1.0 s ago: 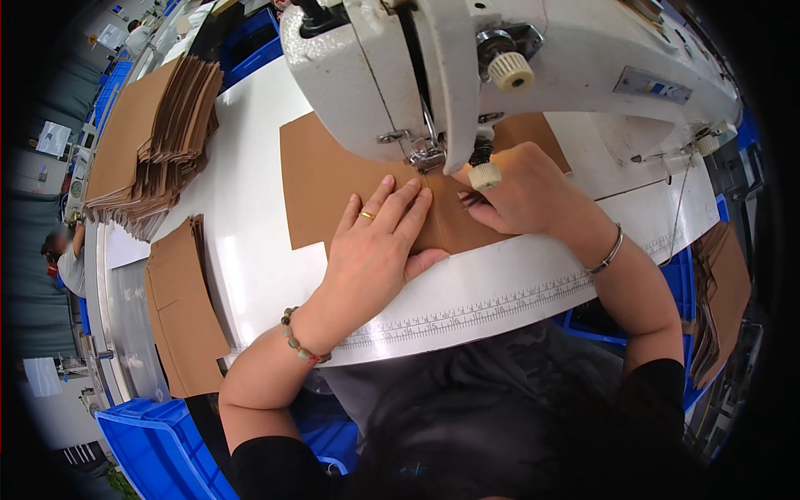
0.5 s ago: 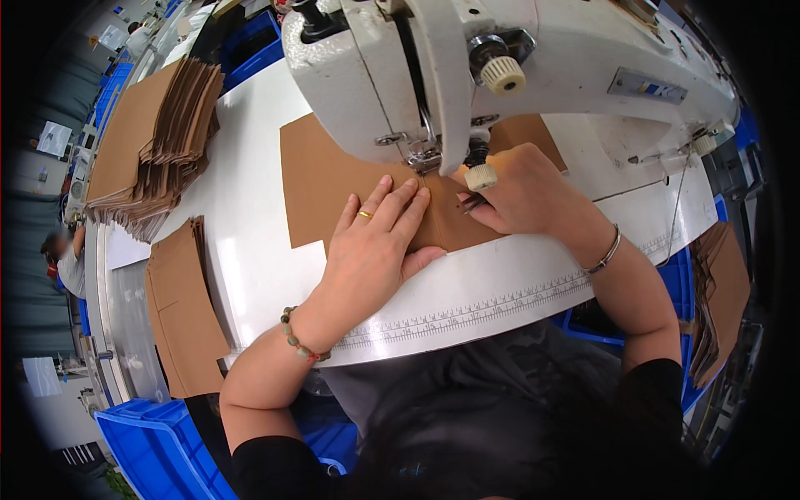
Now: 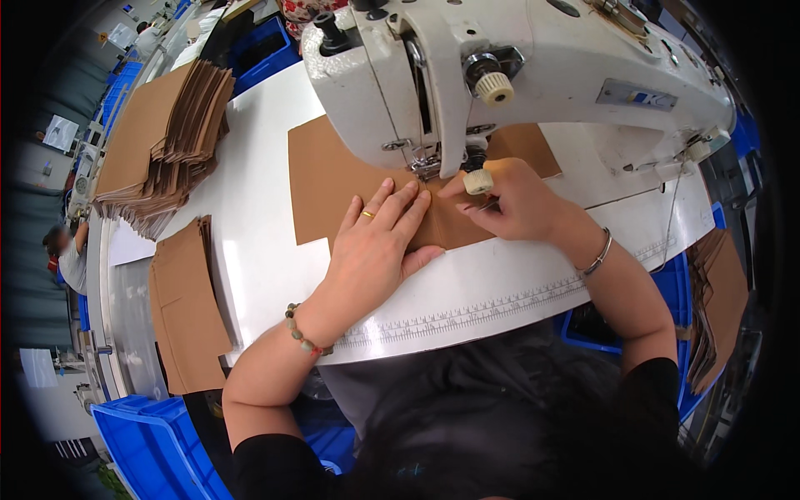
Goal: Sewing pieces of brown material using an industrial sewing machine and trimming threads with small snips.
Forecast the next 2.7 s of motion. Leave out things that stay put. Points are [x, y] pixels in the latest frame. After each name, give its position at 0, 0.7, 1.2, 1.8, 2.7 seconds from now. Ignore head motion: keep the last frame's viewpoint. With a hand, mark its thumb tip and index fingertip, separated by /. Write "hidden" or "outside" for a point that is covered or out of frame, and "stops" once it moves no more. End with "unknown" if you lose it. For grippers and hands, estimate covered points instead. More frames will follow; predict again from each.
brown material panel: [402, 176] [366, 296] [368, 297] [369, 293] [394, 256]
small metal thread snips: [482, 204] [466, 233] [420, 290] [387, 294] hidden
left hand: [436, 253]/[422, 194] [376, 363]/[358, 329] [360, 279]/[348, 282] [364, 281]/[352, 284] [280, 371]/[275, 374]
right hand: [465, 207]/[451, 193] [473, 243]/[466, 220] [424, 304]/[429, 282] [393, 301]/[401, 290] [505, 210]/[508, 204]

